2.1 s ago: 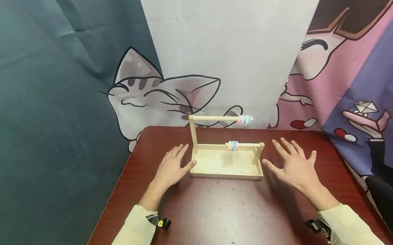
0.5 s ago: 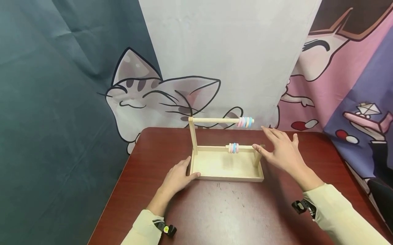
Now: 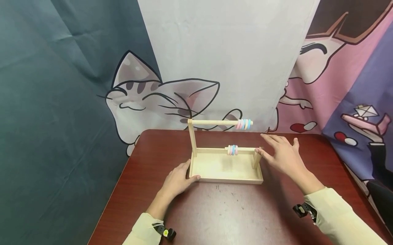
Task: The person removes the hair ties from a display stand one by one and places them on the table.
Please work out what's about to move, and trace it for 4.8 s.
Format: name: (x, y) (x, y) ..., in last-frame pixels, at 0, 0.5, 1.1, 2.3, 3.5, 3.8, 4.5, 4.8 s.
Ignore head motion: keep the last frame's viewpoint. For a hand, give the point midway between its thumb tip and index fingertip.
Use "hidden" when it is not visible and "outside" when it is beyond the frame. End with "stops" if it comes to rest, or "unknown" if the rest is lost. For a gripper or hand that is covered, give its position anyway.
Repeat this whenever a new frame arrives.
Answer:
left hand: (194, 169) (193, 170) (193, 170) (192, 167) (198, 162) (200, 161) (208, 158) (211, 157)
right hand: (260, 143) (258, 145) (258, 150) (262, 151) stops

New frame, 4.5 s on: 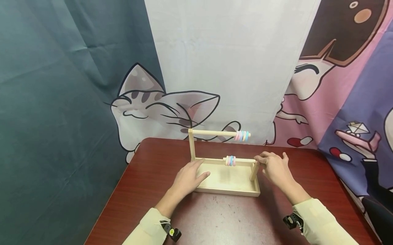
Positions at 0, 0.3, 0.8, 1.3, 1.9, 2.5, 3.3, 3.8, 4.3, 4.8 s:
pale yellow hair tie: (227, 161) (227, 161) (227, 161) (227, 161) (227, 161) (227, 161) (226, 161) (222, 161) (217, 162) (209, 166)
left hand: (206, 166) (210, 166) (215, 163) (219, 162) (224, 161) (227, 161) (227, 161) (224, 161) (218, 163) (212, 167)

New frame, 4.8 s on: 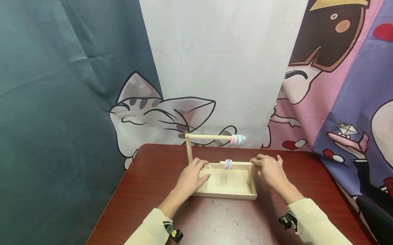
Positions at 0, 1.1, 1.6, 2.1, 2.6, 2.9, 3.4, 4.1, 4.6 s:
pale yellow hair tie: (206, 169) (199, 184) (200, 195) (199, 202) (199, 207) stops
left hand: (209, 170) (201, 186) (201, 197) (200, 206) (200, 212) (199, 212) (199, 213) (201, 206) (205, 188)

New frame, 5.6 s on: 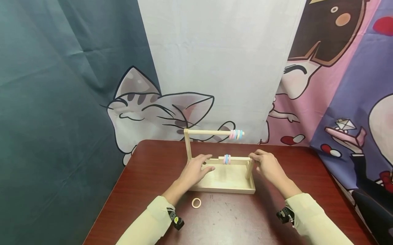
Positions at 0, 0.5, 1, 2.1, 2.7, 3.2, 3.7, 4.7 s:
pink hair tie: (225, 159) (225, 159) (225, 159) (222, 160) (214, 158) (209, 163) (207, 168) (211, 184)
left hand: (213, 162) (218, 160) (223, 159) (223, 159) (216, 159) (212, 164) (209, 170) (213, 186)

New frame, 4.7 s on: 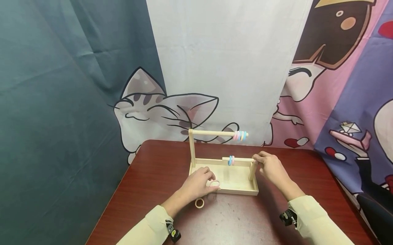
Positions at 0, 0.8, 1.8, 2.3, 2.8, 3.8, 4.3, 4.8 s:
pink hair tie: (214, 184) (217, 196) (215, 203) stops
left hand: (216, 186) (218, 199) (217, 208) (216, 209) (217, 206) (216, 170) (221, 162) (227, 160)

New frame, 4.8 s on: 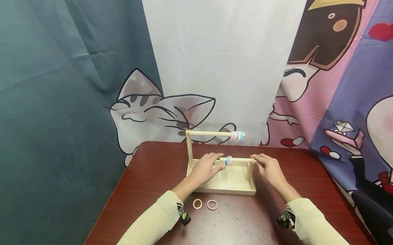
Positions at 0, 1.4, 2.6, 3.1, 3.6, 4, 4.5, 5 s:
blue hair tie: (228, 161) (221, 159) (212, 170) (216, 180) (221, 189) (224, 197) (226, 203) (225, 205)
left hand: (224, 160) (222, 161) (215, 171) (219, 182) (223, 192) (227, 200) (227, 205) (227, 208)

